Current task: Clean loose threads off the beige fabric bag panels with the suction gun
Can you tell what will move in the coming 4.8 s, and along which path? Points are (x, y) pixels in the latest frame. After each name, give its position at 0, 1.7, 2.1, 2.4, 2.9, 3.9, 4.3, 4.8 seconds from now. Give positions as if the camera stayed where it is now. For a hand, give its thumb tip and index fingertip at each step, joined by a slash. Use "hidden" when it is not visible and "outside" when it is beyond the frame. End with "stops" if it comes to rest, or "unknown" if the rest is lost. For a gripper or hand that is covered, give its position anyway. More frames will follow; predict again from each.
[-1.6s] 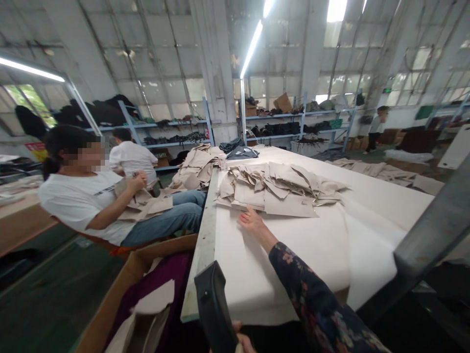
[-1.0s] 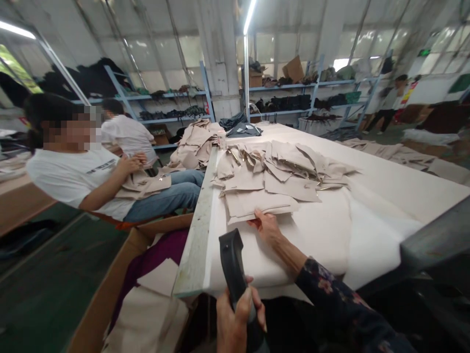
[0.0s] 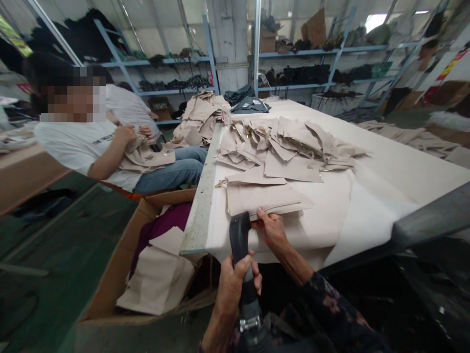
black suction gun with grey hose: (242, 255) hidden (230, 220) (234, 236) (241, 240) (222, 245) (208, 264) (213, 287)
beige fabric bag panel: (263, 197) hidden (286, 234) (281, 233) (284, 238) (279, 202) (277, 190) (261, 218)

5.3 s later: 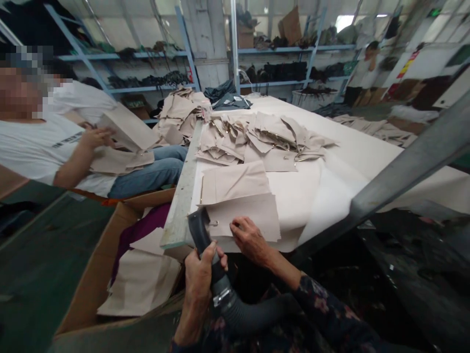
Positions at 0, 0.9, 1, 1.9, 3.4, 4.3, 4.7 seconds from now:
black suction gun with grey hose: (206, 249) (239, 234) (219, 240) (199, 258) (202, 234) (216, 197) (222, 198)
beige fabric bag panel: (239, 201) (235, 206) (238, 206) (246, 187) (247, 197) (244, 204) (245, 205)
left hand: (219, 243)/(220, 248) (253, 236)/(251, 236) (236, 242)/(234, 240) (212, 255)/(215, 254) (215, 225)/(216, 232) (225, 195)/(227, 204) (229, 195)/(231, 202)
right hand: (233, 236)/(228, 232) (269, 207)/(270, 210) (267, 206)/(267, 205) (234, 207)/(225, 201) (239, 224)/(239, 227) (235, 180)/(236, 186) (235, 182)/(238, 185)

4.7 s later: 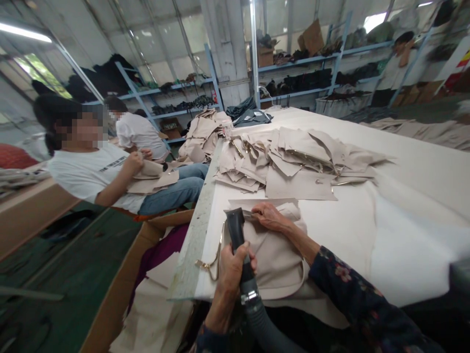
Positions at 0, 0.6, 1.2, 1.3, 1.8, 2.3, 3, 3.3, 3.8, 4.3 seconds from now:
black suction gun with grey hose: (239, 243) (227, 252) (211, 273) (213, 274) (216, 266) (226, 238) (183, 302) (172, 315) outside outside
beige fabric bag panel: (268, 249) (268, 252) (267, 261) (267, 262) (270, 269) (269, 267) (266, 276) (257, 275) (253, 219) (258, 272)
left hand: (248, 241)/(250, 248) (237, 246)/(239, 251) (219, 271)/(223, 268) (220, 269)/(224, 268) (226, 257)/(228, 257) (233, 232)/(231, 237) (193, 293)/(198, 290) (182, 306)/(191, 297) outside outside
right hand: (256, 215)/(259, 221) (256, 218)/(259, 224) (246, 241)/(241, 237) (247, 241)/(242, 237) (245, 246)/(246, 248) (243, 248)/(242, 248) (247, 241)/(245, 222) (239, 224)/(246, 228) (257, 198)/(254, 202) (245, 263)/(249, 272)

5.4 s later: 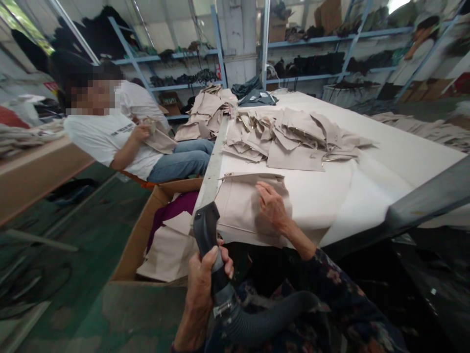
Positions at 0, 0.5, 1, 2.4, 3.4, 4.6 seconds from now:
black suction gun with grey hose: (210, 247) (223, 245) (211, 233) (227, 195) (231, 198) (234, 201)
beige fabric bag panel: (253, 206) (254, 200) (249, 211) (254, 221) (260, 225) (248, 205)
left hand: (221, 244)/(223, 241) (231, 240)/(232, 241) (222, 231)/(221, 232) (234, 190)/(232, 194) (237, 192)/(237, 198) (244, 199)/(242, 202)
right hand: (260, 195)/(254, 187) (250, 173)/(248, 163) (255, 183)/(253, 182) (241, 179)/(237, 179) (243, 184)/(240, 183) (255, 167)/(262, 167)

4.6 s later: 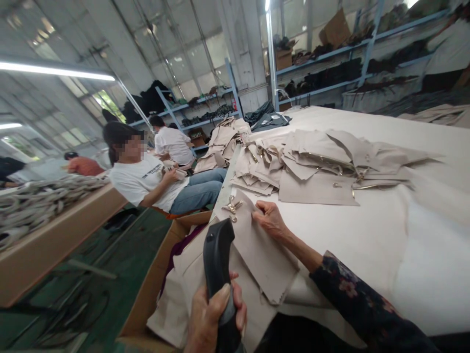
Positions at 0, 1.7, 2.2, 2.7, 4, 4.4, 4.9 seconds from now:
black suction gun with grey hose: (220, 279) hidden hidden hidden outside (271, 325) (255, 289)
beige fabric bag panel: (253, 260) (179, 234) (181, 265) stops
beige fabric bag panel: (317, 188) (317, 188) (323, 185) (288, 183) (290, 235) (299, 245) (318, 276)
right hand: (256, 214)/(265, 214) (205, 204)/(207, 204) (306, 194)/(301, 189) (290, 181)/(286, 178) (296, 262)/(298, 271) (299, 270)/(298, 278) (289, 338)/outside

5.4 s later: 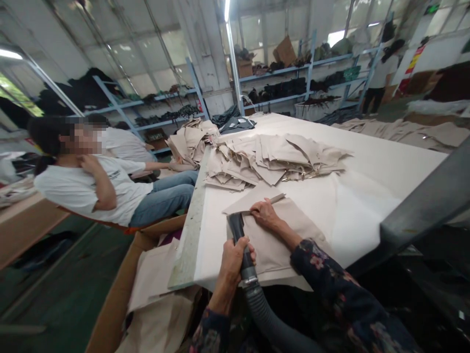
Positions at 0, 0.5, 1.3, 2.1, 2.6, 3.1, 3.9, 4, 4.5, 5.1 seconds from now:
black suction gun with grey hose: (239, 241) (242, 235) (230, 224) (211, 251) (205, 265) (182, 292) (239, 263) (254, 256) (270, 229) (256, 265)
beige fabric bag panel: (275, 230) (276, 229) (277, 232) (273, 231) (274, 243) (277, 232) (261, 271) (265, 272) (272, 264) (257, 218)
left hand: (251, 233)/(252, 244) (250, 230)/(250, 235) (238, 217)/(237, 221) (221, 245)/(220, 250) (213, 257)/(217, 263) (195, 285)/(200, 294) (250, 260)/(252, 261) (265, 253)/(265, 258) (279, 227)/(279, 230) (270, 263)/(267, 267)
right hand: (253, 210)/(249, 215) (252, 211)/(250, 215) (252, 209)/(250, 211) (251, 214)/(248, 217) (238, 258)/(238, 231) (261, 244)/(256, 244) (291, 272)/(287, 274) (292, 274)/(287, 277) (294, 264)/(292, 269) (286, 213)/(285, 219)

